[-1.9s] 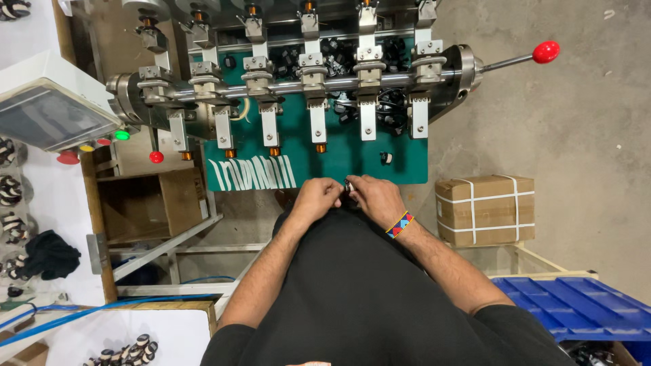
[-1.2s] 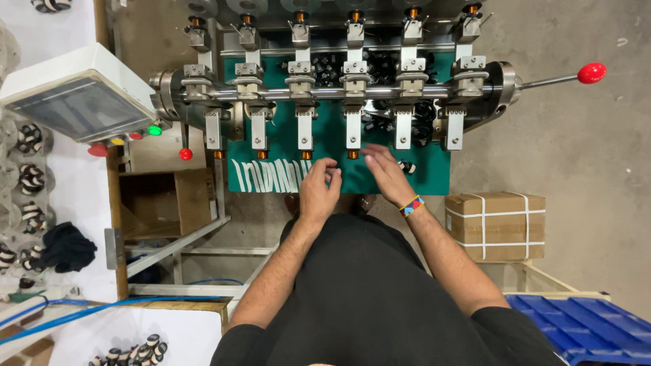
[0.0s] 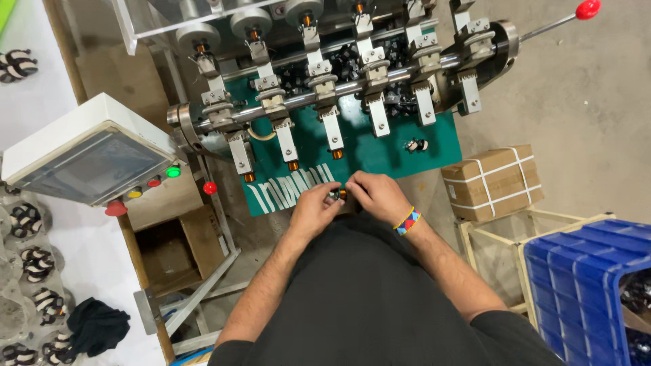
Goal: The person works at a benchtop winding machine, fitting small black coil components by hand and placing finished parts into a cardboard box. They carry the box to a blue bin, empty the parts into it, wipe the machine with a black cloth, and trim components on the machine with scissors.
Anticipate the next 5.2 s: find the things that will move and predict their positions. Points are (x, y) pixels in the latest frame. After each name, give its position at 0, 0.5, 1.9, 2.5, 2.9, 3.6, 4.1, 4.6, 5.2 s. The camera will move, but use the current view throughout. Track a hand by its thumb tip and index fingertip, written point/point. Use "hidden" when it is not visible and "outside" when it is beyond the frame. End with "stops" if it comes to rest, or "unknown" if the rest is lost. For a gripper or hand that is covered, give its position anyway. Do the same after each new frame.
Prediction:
small black copper-wound bobbin: (339, 193) (359, 167) (331, 198) (340, 196) (361, 183) (372, 182) (396, 148) stops
small black copper-wound bobbin: (338, 154) (338, 154) (338, 154) (338, 154) (338, 154) (338, 154) (338, 154) (334, 182) (345, 172)
white tape strip: hidden hidden (334, 220) (346, 194) (368, 176) (377, 180) hidden hidden hidden
left hand: (341, 202)/(339, 185) (359, 179)/(353, 159) (329, 213)/(331, 194) (327, 198)/(336, 191) (362, 195)/(354, 159) (369, 181)/(353, 176) (311, 161)/(308, 157) (327, 190)/(325, 182) (346, 184)/(336, 161)
right hand: (353, 190)/(356, 193) (365, 186)/(366, 189) (334, 200)/(335, 186) (349, 194)/(347, 188) (369, 178)/(364, 171) (380, 186)/(373, 175) (372, 174)/(370, 164) (346, 174)/(342, 193) (366, 187)/(362, 200)

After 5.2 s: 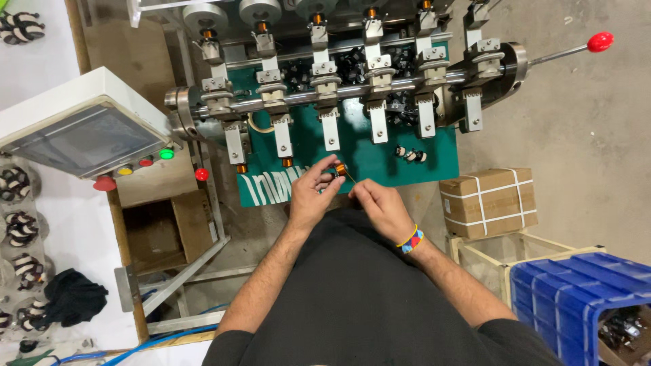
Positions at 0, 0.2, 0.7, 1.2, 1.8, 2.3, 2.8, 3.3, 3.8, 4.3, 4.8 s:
small black copper-wound bobbin: (339, 170) (367, 185) (353, 172) (281, 196) (254, 216) (262, 207) (295, 201) (312, 187) (307, 192) (297, 207) (316, 202)
white tape strip: hidden hidden (316, 179) (316, 179) (316, 179) (316, 179) (316, 179) (321, 202) (317, 196) (303, 206) (320, 199)
left hand: (342, 181)/(335, 157) (360, 195)/(365, 176) (346, 182)/(343, 167) (290, 202)/(285, 188) (266, 219)/(264, 203) (272, 214)/(268, 199) (298, 211)/(291, 196) (315, 200)/(304, 177) (311, 202)/(308, 184) (287, 208)/(301, 202) (314, 212)/(311, 180)
right hand: (361, 187)/(356, 200) (370, 186)/(369, 191) (352, 196)/(356, 199) (256, 124)/(253, 112) (241, 54)/(242, 53) (309, 202)/(314, 195) (311, 167)/(311, 163) (324, 199)/(320, 186) (325, 209)/(329, 208) (307, 204)/(306, 199) (327, 198)/(327, 189)

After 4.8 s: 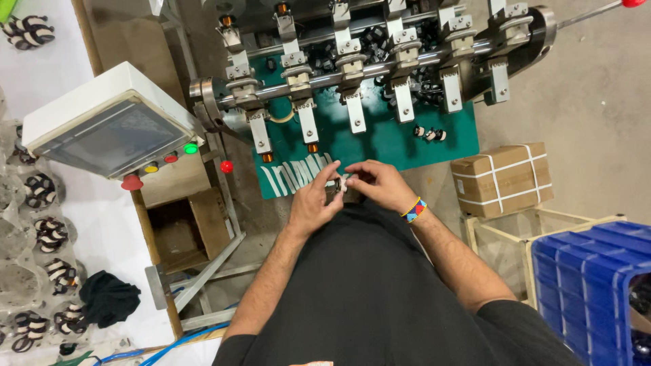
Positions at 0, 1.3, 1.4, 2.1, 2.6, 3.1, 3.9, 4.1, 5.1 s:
small black copper-wound bobbin: (341, 185) (407, 140) stops
small black copper-wound bobbin: (312, 148) (312, 148) (312, 148) (334, 192) (347, 160) (381, 161) (299, 204) (298, 204) (353, 167)
white tape strip: hidden (331, 167) (331, 167) (331, 167) (331, 167) (331, 167) (331, 167) (331, 167) (357, 176)
left hand: (340, 196)/(336, 163) (289, 143)/(289, 141) (280, 159)/(278, 160) (326, 202)/(324, 182) (342, 167)/(336, 149) (367, 175)/(361, 158) (305, 210)/(297, 196) (304, 213)/(298, 197) (347, 177)/(346, 161)
right hand: (352, 181)/(349, 172) (389, 156)/(386, 145) (378, 163)/(376, 145) (339, 179)/(344, 200) (361, 167)/(358, 185) (380, 174)/(385, 174) (332, 157)/(327, 146) (328, 152)/(327, 150) (369, 190)/(366, 190)

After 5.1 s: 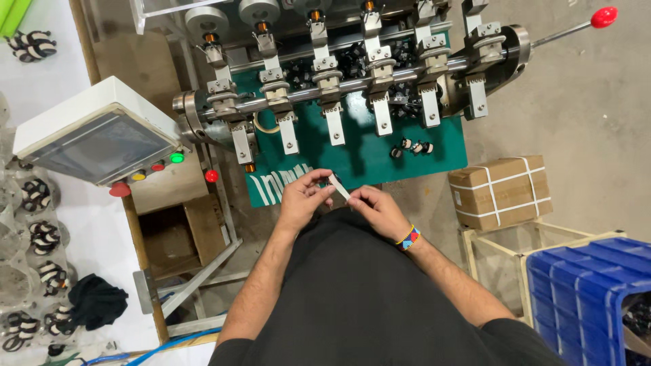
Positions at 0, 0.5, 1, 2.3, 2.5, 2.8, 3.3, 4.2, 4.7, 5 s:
small black copper-wound bobbin: (332, 180) (356, 190) (344, 191) (382, 159) (384, 148) stops
small black copper-wound bobbin: (250, 168) (250, 168) (250, 168) (250, 168) (250, 168) (250, 168) (252, 169) (310, 171) (339, 158) (289, 179)
left hand: (330, 189)/(329, 173) (346, 193)/(353, 184) (345, 203)/(341, 174) (249, 151)/(229, 144) (242, 152)/(236, 149) (242, 172)/(243, 173) (269, 196)/(272, 193) (301, 174)/(299, 158) (335, 171)/(330, 154) (295, 188)/(283, 175)
right hand: (351, 202)/(350, 202) (363, 173)/(359, 162) (351, 186)/(351, 182) (382, 161)/(382, 152) (368, 164)/(365, 151) (332, 190)/(328, 178) (252, 165)/(252, 179) (320, 189)/(318, 197) (340, 186)/(339, 184) (327, 185)/(325, 176)

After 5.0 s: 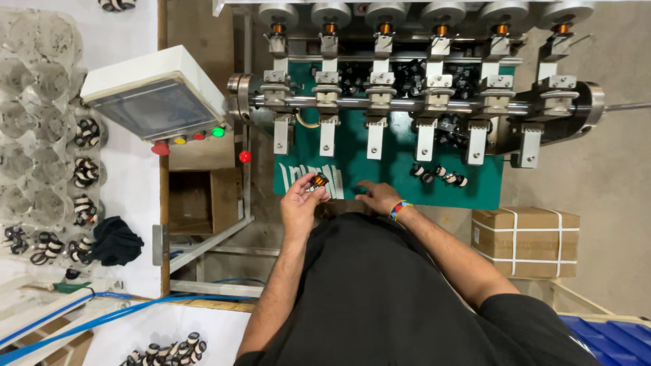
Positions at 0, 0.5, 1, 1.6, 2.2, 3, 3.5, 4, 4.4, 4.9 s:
small black copper-wound bobbin: (319, 181) (301, 203) (322, 200) (344, 192) (386, 204) (411, 211) (448, 192) (453, 188) stops
white tape strip: (341, 184) (341, 184) (330, 214) (348, 196) (384, 202) (404, 212) hidden hidden hidden hidden
left hand: (322, 189)/(313, 173) (307, 210)/(304, 194) (325, 208)/(334, 190) (339, 196)/(344, 182) (368, 203)/(384, 197) (400, 214)/(390, 188) (389, 199)/(384, 183) (390, 120)/(381, 94) (393, 111)/(373, 85) (394, 109)/(372, 89)
right hand: (353, 194)/(353, 184) (341, 178)/(343, 176) (336, 200)/(341, 187) (359, 205)/(361, 204) (395, 200)/(397, 194) (410, 219)/(411, 207) (445, 198)/(451, 188) (425, 268)/(431, 260) (420, 289)/(427, 283) (425, 285)/(428, 277)

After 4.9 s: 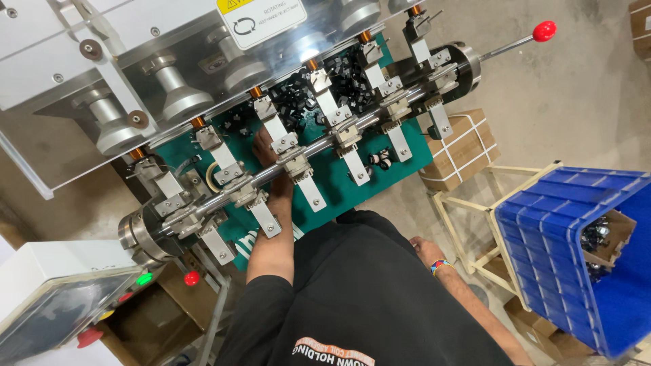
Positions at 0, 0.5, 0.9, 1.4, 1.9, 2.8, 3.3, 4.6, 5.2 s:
handful of empty black bobbins: hidden hidden hidden (292, 206) (304, 211) (338, 180) (322, 146) (347, 202) (357, 199)
empty black bobbin: hidden hidden hidden (328, 210) (338, 205) (407, 163) (426, 143) stops
empty black bobbin: hidden hidden hidden hidden hidden hidden hidden (372, 183) (371, 159)
left hand: (295, 126)/(262, 118) (305, 153)/(300, 141) (312, 172)/(306, 157) (284, 184)/(298, 184) (303, 202)/(310, 192) (342, 157)/(339, 157) (334, 129)/(323, 130) (351, 188)/(351, 189) (351, 180)/(361, 180)
right hand: (408, 249)/(406, 241) (396, 247)/(397, 240) (399, 242)/(394, 232) (318, 215)/(324, 193) (332, 208)/(336, 199) (388, 171)/(382, 165) (410, 143)/(399, 146) (370, 194)/(368, 176) (375, 167)/(369, 161)

